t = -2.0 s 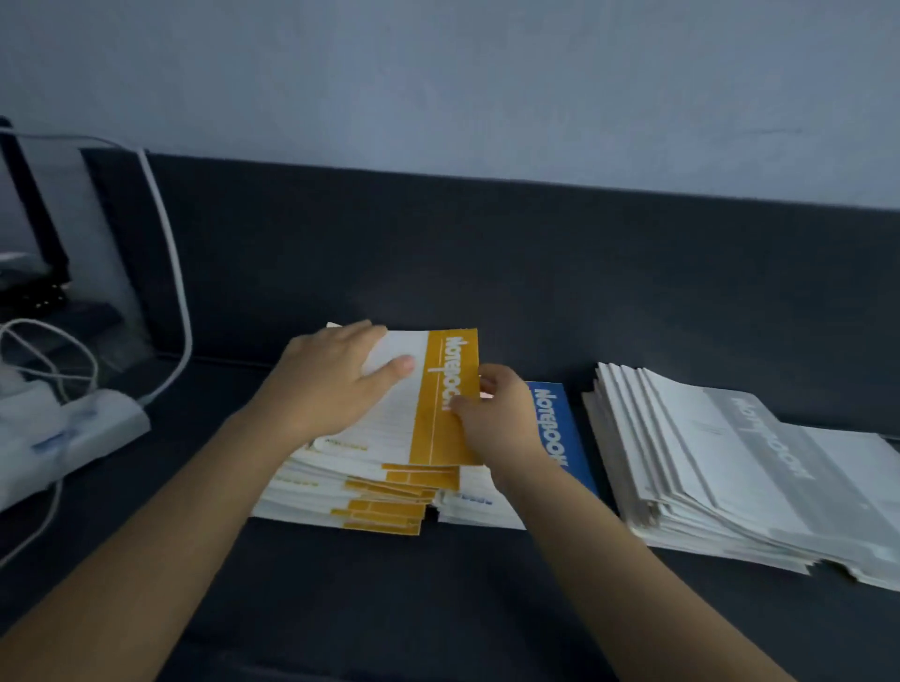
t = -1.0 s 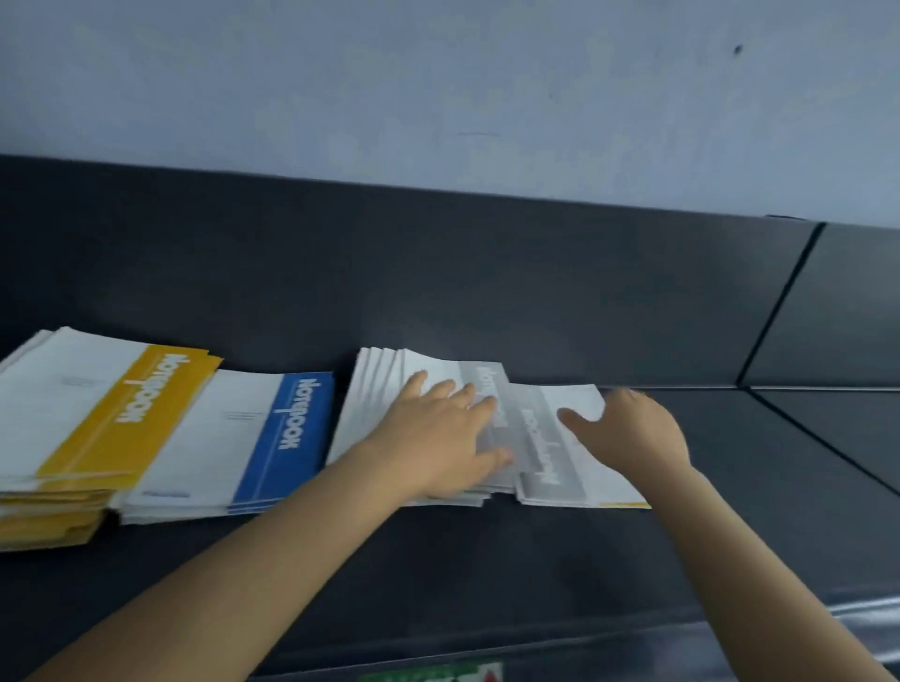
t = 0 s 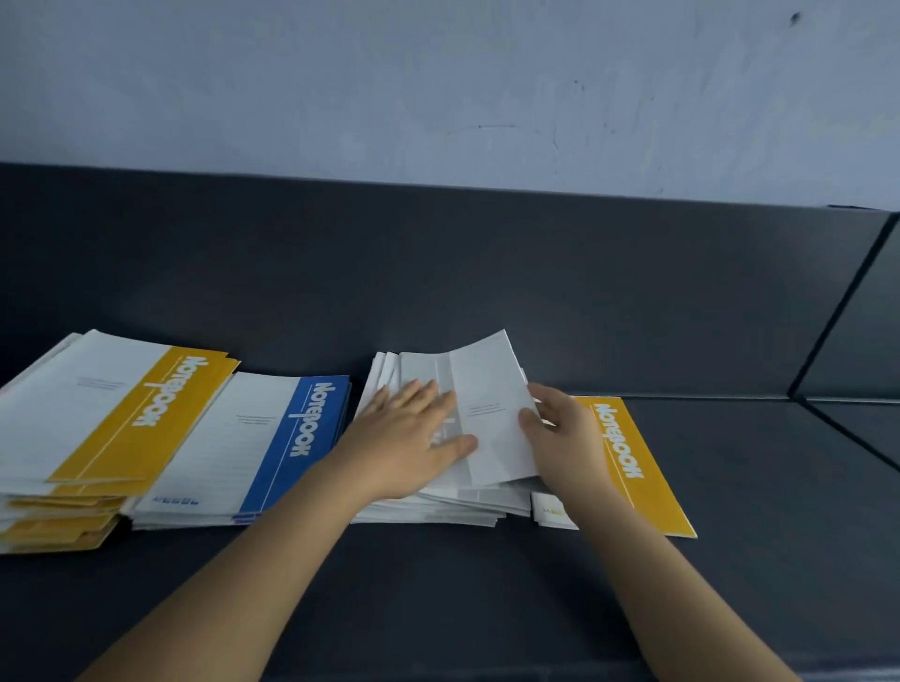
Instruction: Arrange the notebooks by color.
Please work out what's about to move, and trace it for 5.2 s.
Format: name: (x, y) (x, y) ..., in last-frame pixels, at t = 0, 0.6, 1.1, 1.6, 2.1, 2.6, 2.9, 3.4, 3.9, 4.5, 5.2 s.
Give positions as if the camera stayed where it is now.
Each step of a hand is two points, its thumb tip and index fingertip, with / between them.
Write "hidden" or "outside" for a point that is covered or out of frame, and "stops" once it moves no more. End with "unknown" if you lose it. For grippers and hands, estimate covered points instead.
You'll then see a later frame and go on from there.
gray-striped notebook: (478, 411) (463, 448) (492, 368) (461, 434) (467, 430) (467, 430) (467, 430) (467, 430) (467, 430) (467, 430) hidden
yellow-striped notebook: (612, 464) (612, 464) (612, 464) (612, 464) (607, 445) (339, 350) (103, 405) (122, 409) stops
gray-striped notebook: hidden hidden hidden hidden hidden (602, 463) (602, 463) (602, 463) (602, 463) (646, 395) (466, 425)
left hand: (476, 437)/(456, 382) (473, 393)/(452, 321) (421, 338)/(407, 332) (451, 412)/(458, 382) (456, 370)/(433, 335) (281, 307)/(264, 275) (120, 389)/(98, 326) (190, 384)/(193, 339) (532, 453)/(491, 412) (461, 391)/(421, 355) (427, 380)/(383, 377)
right hand: (529, 410)/(512, 386) (519, 393)/(500, 381) (554, 365)/(532, 359) (550, 376)/(567, 399) (647, 414)/(669, 414) (411, 307)/(404, 296) (162, 359)/(184, 351) (207, 361)/(230, 345) (600, 432)/(631, 442) (667, 377)/(670, 370) (471, 426)/(485, 430)

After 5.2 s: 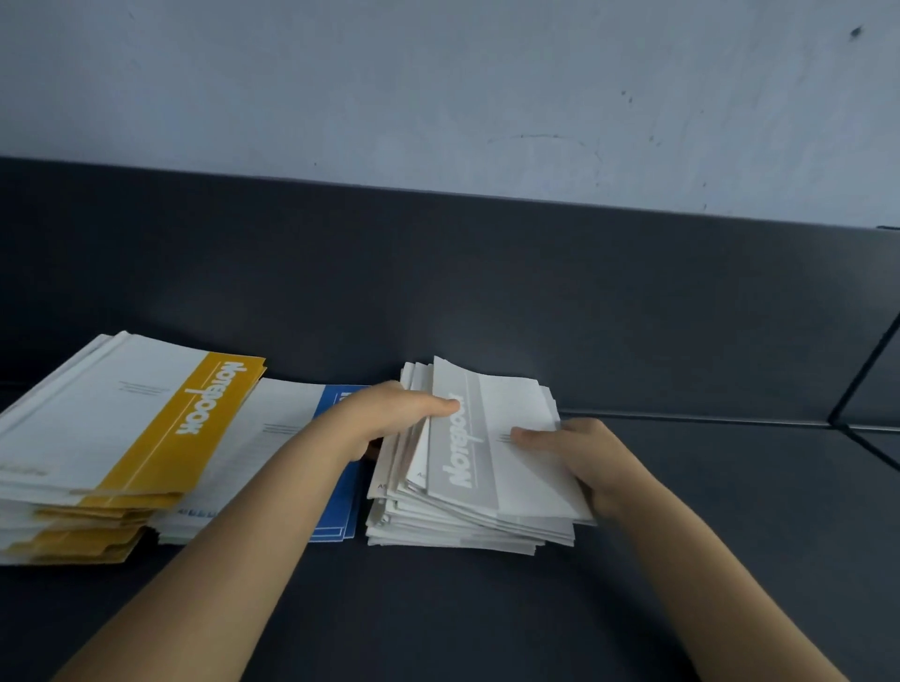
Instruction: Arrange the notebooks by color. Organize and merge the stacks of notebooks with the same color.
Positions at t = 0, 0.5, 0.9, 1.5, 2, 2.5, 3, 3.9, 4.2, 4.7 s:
gray-striped notebook: (499, 443) (504, 442) (588, 396) (593, 416) (610, 425) (603, 422) (595, 417) (585, 457) (579, 462) (652, 410)
stack of gray-striped notebooks: (475, 464) (496, 462) (594, 397) (606, 410) (622, 418) (611, 415) (602, 412) (582, 466) (576, 466) (649, 407)
left hand: (463, 395)/(413, 389) (481, 414)/(476, 413) (568, 391)/(546, 317) (599, 404)/(556, 337) (602, 390)/(558, 315) (605, 407)/(561, 327) (600, 402)/(575, 339) (553, 416)/(562, 436) (557, 403)/(561, 416) (621, 406)/(597, 327)
right hand: (507, 445)/(518, 449) (505, 439)/(517, 437) (607, 377)/(607, 344) (666, 369)/(634, 339) (656, 382)/(654, 326) (637, 393)/(640, 330) (630, 393)/(629, 336) (578, 423)/(579, 438) (574, 410)/(559, 424) (652, 396)/(712, 329)

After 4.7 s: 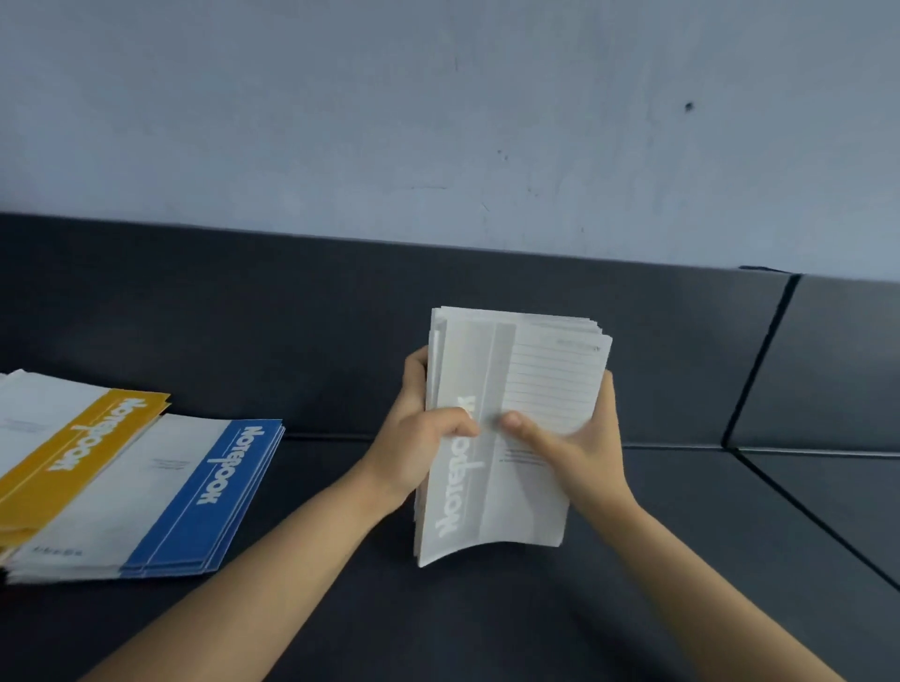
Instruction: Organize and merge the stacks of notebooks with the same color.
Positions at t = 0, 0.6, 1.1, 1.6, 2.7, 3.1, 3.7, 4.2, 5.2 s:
gray-striped notebook: (509, 436) (538, 454) (539, 482) (563, 474) (563, 474) (563, 474) (563, 474) (563, 474) hidden
stack of gray-striped notebooks: (509, 433) (571, 477) (563, 502) (249, 483) stops
stack of blue-striped notebooks: (157, 495) (157, 495) (157, 495) (184, 503) (269, 406) (251, 407) (335, 484) (351, 498) (363, 501)
stack of yellow-striped notebooks: (45, 464) (45, 464) (45, 464) (45, 464) (45, 464) (45, 464) (45, 464) (45, 464) (62, 492)
left hand: (470, 432)/(461, 359) (512, 437)/(502, 446) (520, 460)/(470, 453) (254, 431)/(213, 434) (265, 395)/(245, 354) (236, 395)/(229, 364) (290, 462)/(290, 439) (307, 470)/(309, 431) outside/(0, 439)
right hand: (499, 422)/(558, 359) (531, 440)/(543, 452) (529, 462)/(577, 463) (253, 452)/(307, 444) (297, 385)/(299, 369) (252, 378)/(291, 361) (343, 431)/(376, 443) (369, 446)/(392, 449) outside/(130, 442)

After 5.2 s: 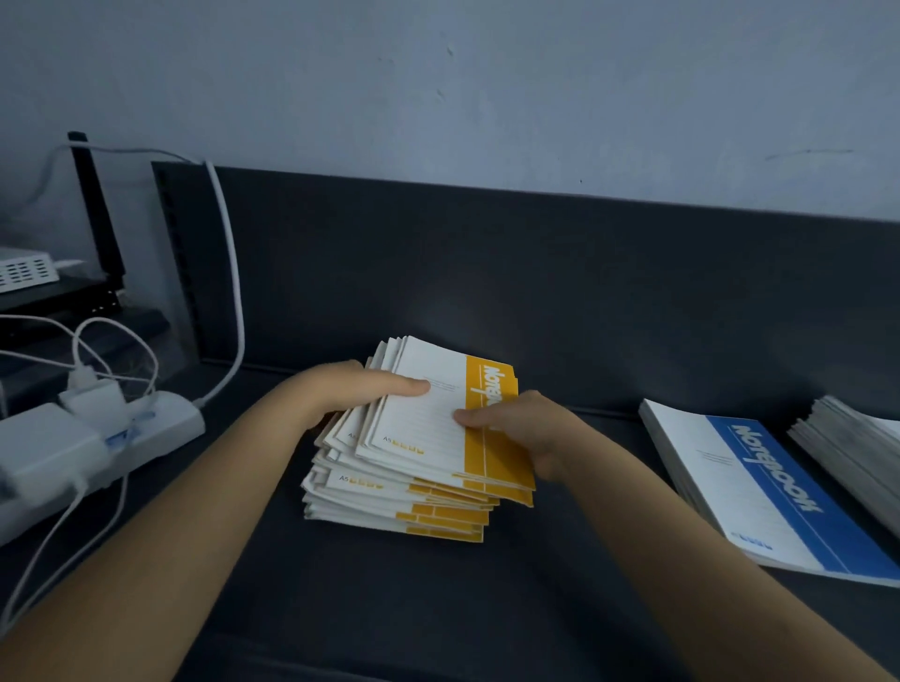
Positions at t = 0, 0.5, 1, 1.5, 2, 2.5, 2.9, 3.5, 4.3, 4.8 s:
yellow-striped notebook: (443, 411) (472, 404) (614, 364) (620, 396) (642, 407) (648, 404) (642, 406) (625, 403) (588, 385) (609, 426)
stack of yellow-striped notebooks: (419, 443) (444, 434) (602, 367) (615, 387) (636, 395) (641, 394) (635, 395) (617, 395) (587, 426) (604, 449)
left hand: (443, 391)/(387, 390) (453, 384)/(445, 387) (556, 376)/(554, 320) (588, 329)/(549, 295) (601, 328)/(560, 297) (593, 376)/(589, 320) (589, 388)/(589, 330) (577, 391)/(574, 327) (533, 376)/(532, 384) (569, 408)/(562, 411)
right hand: (441, 417)/(491, 405) (464, 435)/(505, 402) (599, 376)/(612, 333) (633, 369)/(635, 319) (657, 355)/(720, 256) (652, 359)/(688, 281) (643, 348)/(709, 270) (630, 359)/(640, 331) (596, 378)/(585, 409) (610, 424)/(603, 425)

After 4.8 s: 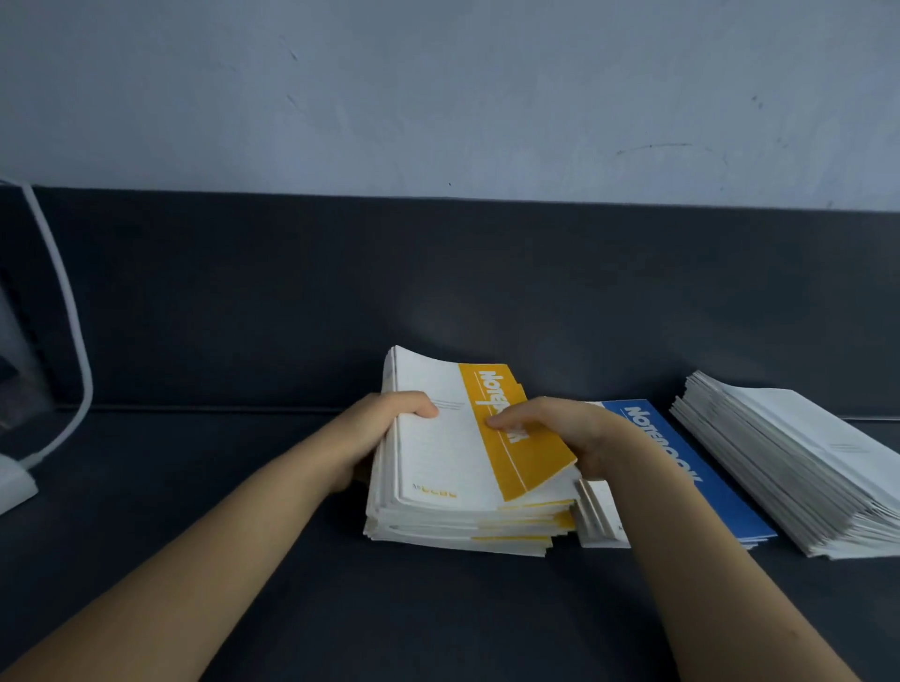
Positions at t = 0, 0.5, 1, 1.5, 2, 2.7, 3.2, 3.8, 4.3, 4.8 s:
yellow-striped notebook: (471, 429) (501, 426) (485, 433) (495, 425) (500, 433) (499, 415) (500, 311) (497, 373) (446, 332) (266, 434)
stack of yellow-striped notebooks: (471, 453) (502, 451) (480, 457) (483, 454) (488, 459) (491, 446) (496, 318) (498, 365) (447, 335) (267, 444)
left hand: (440, 415)/(446, 417) (468, 411)/(473, 412) (457, 409)/(432, 410) (470, 395)/(456, 368) (473, 416)/(459, 380) (463, 400)/(454, 341) (452, 336)/(449, 264) (481, 368)/(454, 310) (429, 329)/(427, 314) (281, 426)/(276, 430)
right hand: (487, 425)/(485, 427) (513, 426)/(513, 426) (501, 399)/(512, 412) (487, 393)/(519, 403) (492, 385)/(520, 398) (493, 374)/(543, 366) (513, 327)/(524, 297) (515, 340)/(524, 311) (471, 287)/(479, 287) (310, 407)/(338, 395)

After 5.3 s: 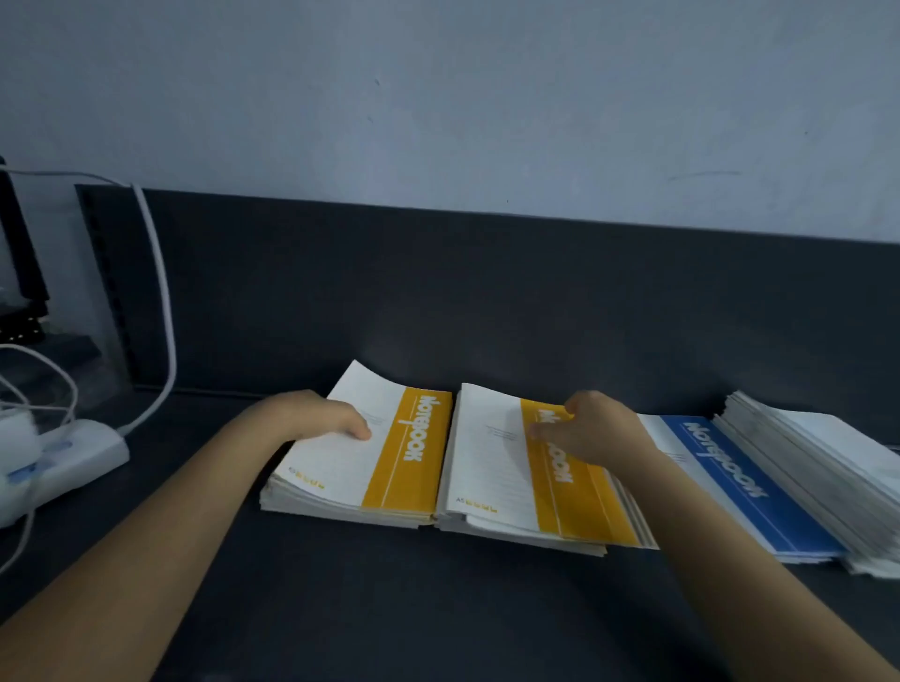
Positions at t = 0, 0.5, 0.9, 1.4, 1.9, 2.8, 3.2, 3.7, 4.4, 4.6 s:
thin bunch of yellow-striped notebooks: (532, 464) (556, 460) (565, 462) (555, 469) (552, 467) (522, 457) (519, 454) (448, 398) (367, 430) (367, 430)
left hand: (379, 441)/(340, 434) (517, 424)/(475, 428) (550, 419)/(493, 400) (549, 434)/(499, 414) (531, 430)/(497, 418) (499, 449)/(492, 422) (498, 438)/(490, 418) (438, 366)/(426, 322) (455, 390)/(436, 397) (493, 449)/(466, 441)
right hand: (529, 421)/(560, 422) (531, 420)/(561, 416) (538, 407)/(558, 408) (550, 399)/(567, 411) (544, 392)/(555, 410) (548, 454)/(556, 441) (551, 451)/(558, 455) (542, 427)/(563, 459) (533, 425)/(546, 429) (548, 422)/(555, 420)

